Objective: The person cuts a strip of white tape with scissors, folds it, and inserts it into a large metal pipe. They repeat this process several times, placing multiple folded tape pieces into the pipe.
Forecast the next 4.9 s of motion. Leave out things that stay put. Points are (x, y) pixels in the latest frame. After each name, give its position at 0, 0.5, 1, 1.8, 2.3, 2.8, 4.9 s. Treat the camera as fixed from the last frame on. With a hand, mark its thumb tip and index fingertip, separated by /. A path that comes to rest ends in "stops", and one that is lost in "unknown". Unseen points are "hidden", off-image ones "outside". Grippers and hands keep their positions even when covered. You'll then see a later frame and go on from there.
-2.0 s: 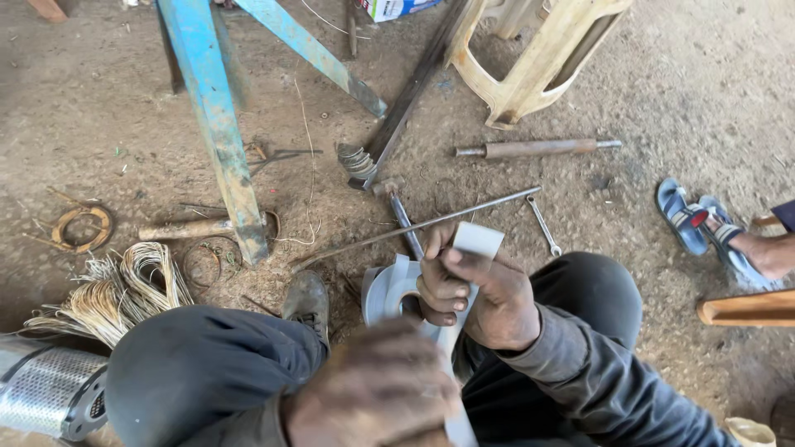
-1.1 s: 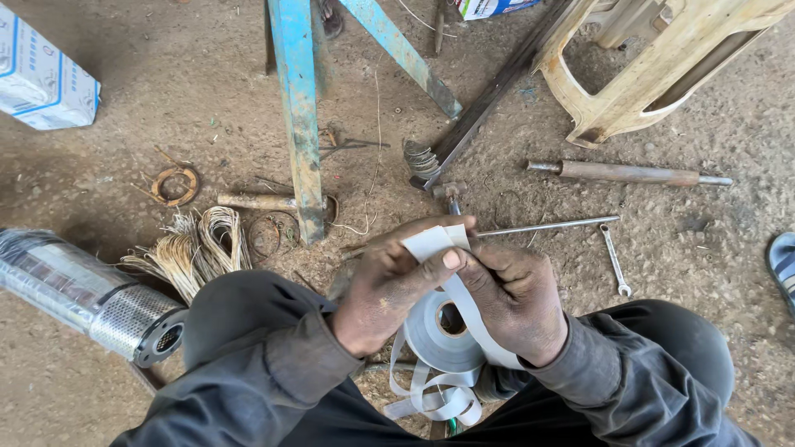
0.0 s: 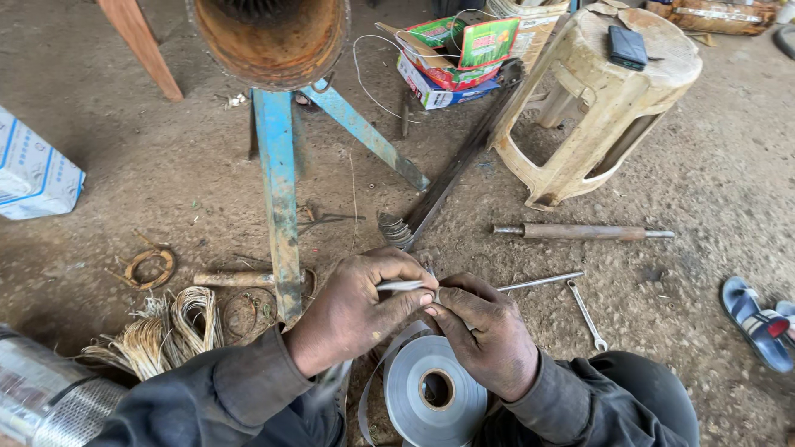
white tape strip: (420, 310) (417, 300) (432, 295) (430, 355) (437, 327) (428, 323) (335, 130)
bunch of white tape strips: (400, 286) (400, 281) (396, 294) (402, 333) (399, 308) (398, 324) (216, 246)
left hand: (428, 301)/(429, 288) (421, 292)/(426, 276) (426, 308)/(429, 283) (422, 324)/(421, 308) (417, 320)/(416, 309) (402, 338)/(431, 320) (227, 238)/(236, 206)
right hand: (432, 311)/(426, 299) (421, 299)/(423, 287) (433, 314)/(429, 297) (442, 318)/(452, 304) (415, 360)/(433, 293) (423, 349)/(427, 308) (265, 24)/(273, 22)

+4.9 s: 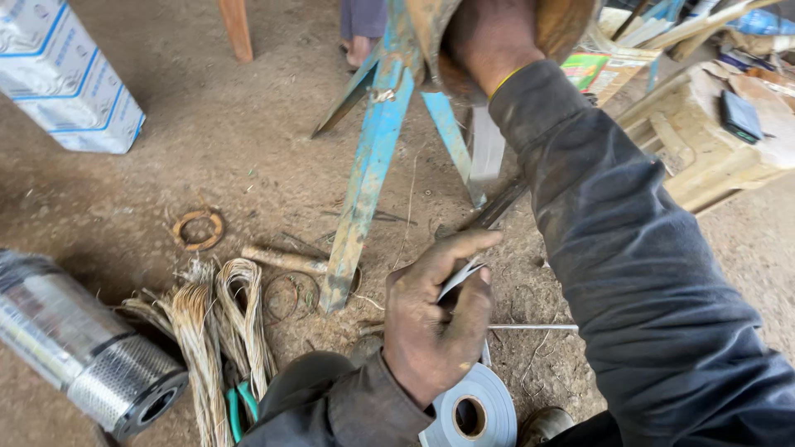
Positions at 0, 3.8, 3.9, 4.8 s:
bunch of white tape strips: (460, 278) (513, 276) (517, 276) (520, 277)
left hand: (481, 273)/(494, 236) (537, 276)/(550, 262) (540, 274)/(553, 260) (549, 276)/(558, 265)

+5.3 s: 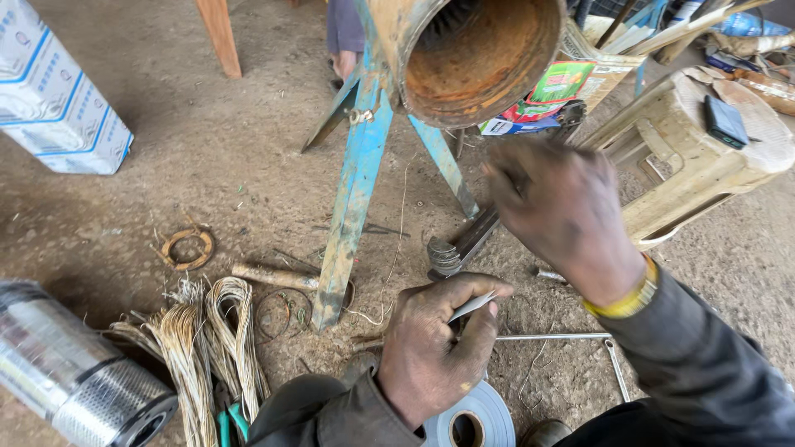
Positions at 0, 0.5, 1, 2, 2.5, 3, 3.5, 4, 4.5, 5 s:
white tape strip: hidden hidden (575, 326) (637, 294) (632, 327) (646, 335) (638, 321) (635, 336) (628, 331) (627, 334)
bunch of white tape strips: (472, 305) (550, 307) (551, 356) (543, 333) (595, 346) (591, 360) (572, 351) (570, 347) (626, 380) (607, 390)
left hand: (494, 305)/(509, 285) (563, 316)/(548, 257) (584, 349)/(587, 326) (570, 365)/(560, 345) (636, 356)/(633, 336) (641, 369)/(642, 348) (633, 372)/(632, 354) (625, 360)/(612, 305) (651, 355)/(618, 288) (632, 375)/(651, 334)
right hand: (510, 175)/(516, 185) (567, 311)/(554, 297) (606, 336)/(592, 325) (746, 251)/(743, 239) (643, 360)/(642, 336) (649, 372)/(660, 352) (650, 374)/(656, 361) (659, 358)/(673, 346) (642, 354)/(669, 347) (641, 344)/(667, 331)

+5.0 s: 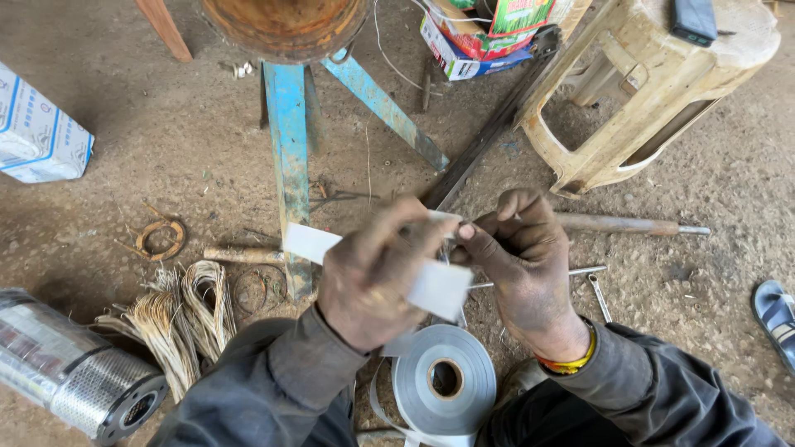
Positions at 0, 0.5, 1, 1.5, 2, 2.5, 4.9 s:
white tape strip: (447, 223) (434, 245) (428, 262) (443, 323) (415, 327) (470, 336) (368, 74)
bunch of white tape strips: (416, 281) (407, 246) (377, 226) (390, 284) (397, 298) (401, 308) (260, 236)
left hand: (455, 265)/(446, 214) (411, 251)/(410, 253) (402, 249)/(411, 241) (408, 285)/(426, 268) (388, 302)/(432, 285) (406, 315)/(433, 294) (279, 225)/(253, 156)
right hand: (472, 234)/(497, 216) (436, 273)/(440, 214) (411, 284)/(419, 232) (436, 294)/(420, 247) (426, 317)/(413, 282) (432, 304)/(419, 290) outside

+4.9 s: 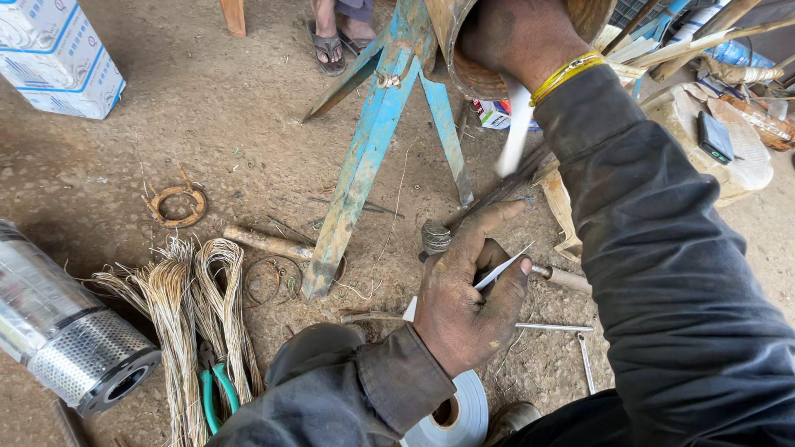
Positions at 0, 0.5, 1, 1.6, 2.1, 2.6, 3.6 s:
bunch of white tape strips: (499, 269) (510, 264) (511, 263) (508, 258) (509, 259) (518, 264) (519, 265)
left hand: (526, 266)/(514, 201) (526, 267)/(520, 201) (520, 272)/(523, 218) (520, 268)/(521, 216) (519, 271)/(525, 219) (521, 272)/(534, 247) (522, 275)/(532, 255)

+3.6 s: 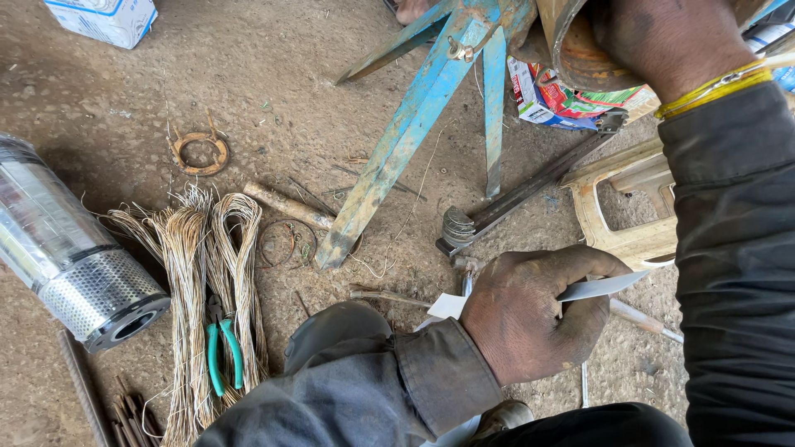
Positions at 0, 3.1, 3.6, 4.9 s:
white tape strip: hidden hidden (607, 265) (651, 307)
bunch of white tape strips: (596, 288) (553, 276) (583, 271) (627, 313)
left hand: (600, 300)/(614, 280) (585, 287)/(598, 272) (603, 287)/(616, 288) (647, 334)/(659, 295)

